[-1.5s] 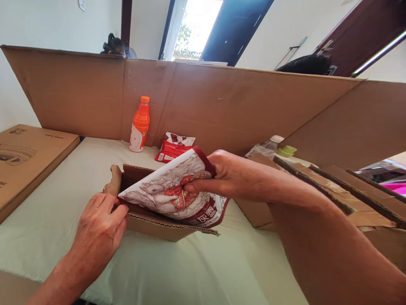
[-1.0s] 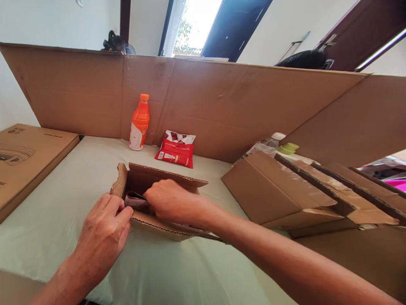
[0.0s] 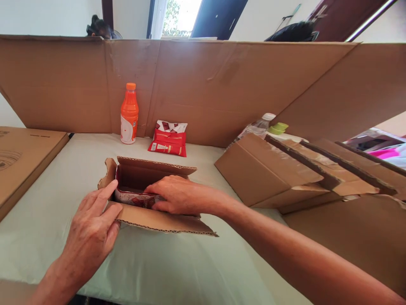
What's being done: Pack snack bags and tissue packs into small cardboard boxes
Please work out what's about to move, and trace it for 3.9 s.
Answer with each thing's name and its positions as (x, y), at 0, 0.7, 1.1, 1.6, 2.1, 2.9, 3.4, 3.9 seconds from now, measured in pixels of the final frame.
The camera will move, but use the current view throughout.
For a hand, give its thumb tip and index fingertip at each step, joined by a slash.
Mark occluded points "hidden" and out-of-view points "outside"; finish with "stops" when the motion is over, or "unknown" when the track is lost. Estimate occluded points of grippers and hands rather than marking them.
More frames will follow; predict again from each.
small cardboard box: (152, 197) (154, 195) (153, 195) (137, 209) (131, 215) stops
squirrel-print snack bag: (136, 197) (131, 200) (131, 198) (148, 166) (127, 172) (97, 182) outside outside
left hand: (108, 213)/(121, 212) (111, 211)/(123, 211) (110, 214)/(123, 212) (112, 220)/(97, 191) (94, 275)/(74, 210) outside/(42, 246) outside/(1, 176) (57, 215)/(58, 193)
right hand: (156, 205)/(149, 203) (164, 202)/(155, 213) (150, 201)/(147, 206) (166, 178)/(179, 193) unknown

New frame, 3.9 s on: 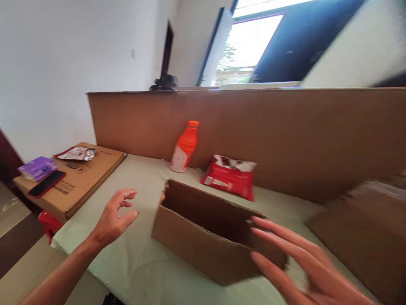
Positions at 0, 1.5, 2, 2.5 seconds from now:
small cardboard box: (213, 233) hidden hidden (250, 259)
red snack bag: (228, 180) (233, 178) (272, 213) (270, 224)
right hand: (253, 254)/(250, 233) (232, 171)/(236, 166) (291, 205)/(276, 206) (290, 231)/(283, 231)

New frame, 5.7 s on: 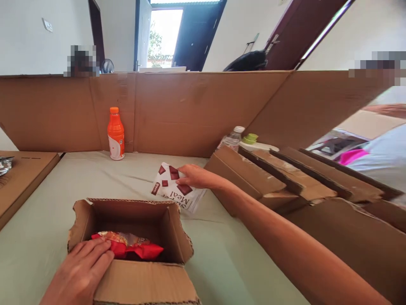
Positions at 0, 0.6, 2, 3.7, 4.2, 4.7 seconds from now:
small cardboard box: (132, 250) (130, 241) (133, 247) (124, 239) (127, 240) (127, 242)
white pouch with brown squares: (173, 186) hidden (118, 233) (129, 231) stops
white pouch with brown squares: (193, 198) (183, 207) (183, 207) hidden (184, 210) (182, 207)
left hand: (87, 286)/(116, 254) (96, 278)/(117, 254) (96, 302)/(122, 256) (89, 283)/(117, 245) (90, 280)/(117, 245) (92, 284)/(118, 247)

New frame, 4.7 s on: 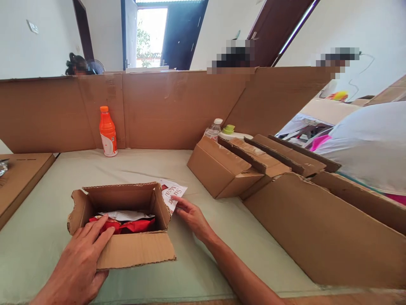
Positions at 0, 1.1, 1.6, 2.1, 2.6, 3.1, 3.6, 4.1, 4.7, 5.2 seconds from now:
small cardboard box: (122, 225) (126, 222) (127, 225) (128, 227) (128, 227) (126, 221) (121, 217) (125, 216) (124, 220) (126, 221)
white pouch with brown squares: (171, 194) (200, 179) (121, 190) (118, 215) (113, 214) (122, 210) (122, 210) (122, 210) (122, 210) hidden
left hand: (92, 260)/(114, 228) (98, 265)/(116, 232) (97, 270)/(117, 232) (98, 271)/(117, 235) (99, 270)/(118, 236) (91, 256)/(107, 236) (91, 249)/(102, 242) (90, 241)/(96, 236) (93, 231)/(86, 210) (93, 225)/(92, 207)
right hand: (175, 208)/(170, 193) (215, 177)/(218, 178) (143, 192)/(141, 196) (133, 216)/(132, 215) (130, 209)/(132, 215) (137, 198)/(132, 203) (151, 195)/(143, 197) (154, 198)/(148, 195) (151, 196)/(149, 184) (156, 195)/(152, 186)

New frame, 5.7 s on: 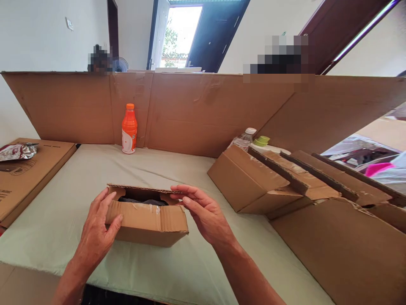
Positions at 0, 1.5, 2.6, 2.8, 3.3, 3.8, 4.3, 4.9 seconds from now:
right hand: (182, 196)/(175, 189) (180, 202)/(171, 202) (181, 210)/(177, 213) (181, 210)/(176, 213) (181, 207)/(178, 197) (181, 213)/(173, 212) (178, 208)/(177, 194) (180, 212)/(170, 200)

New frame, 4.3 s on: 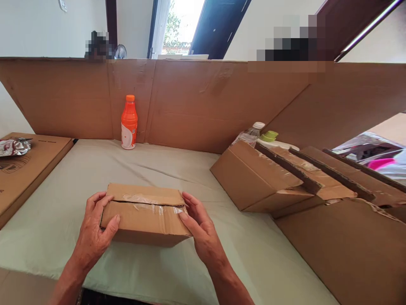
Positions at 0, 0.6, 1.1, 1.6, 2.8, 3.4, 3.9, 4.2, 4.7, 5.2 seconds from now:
small cardboard box: (146, 215) (146, 213) (145, 212) (143, 216) (185, 211) (358, 262) (354, 246) (346, 243) stops
left hand: (114, 214)/(112, 198) (113, 217)/(113, 199) (111, 220)/(112, 199) (107, 225)/(108, 202) unknown
right hand: (182, 210)/(179, 194) (183, 213)/(172, 200) (185, 235)/(174, 202) (183, 233)/(172, 201) (219, 249)/(211, 202) outside outside outside/(329, 298) outside outside

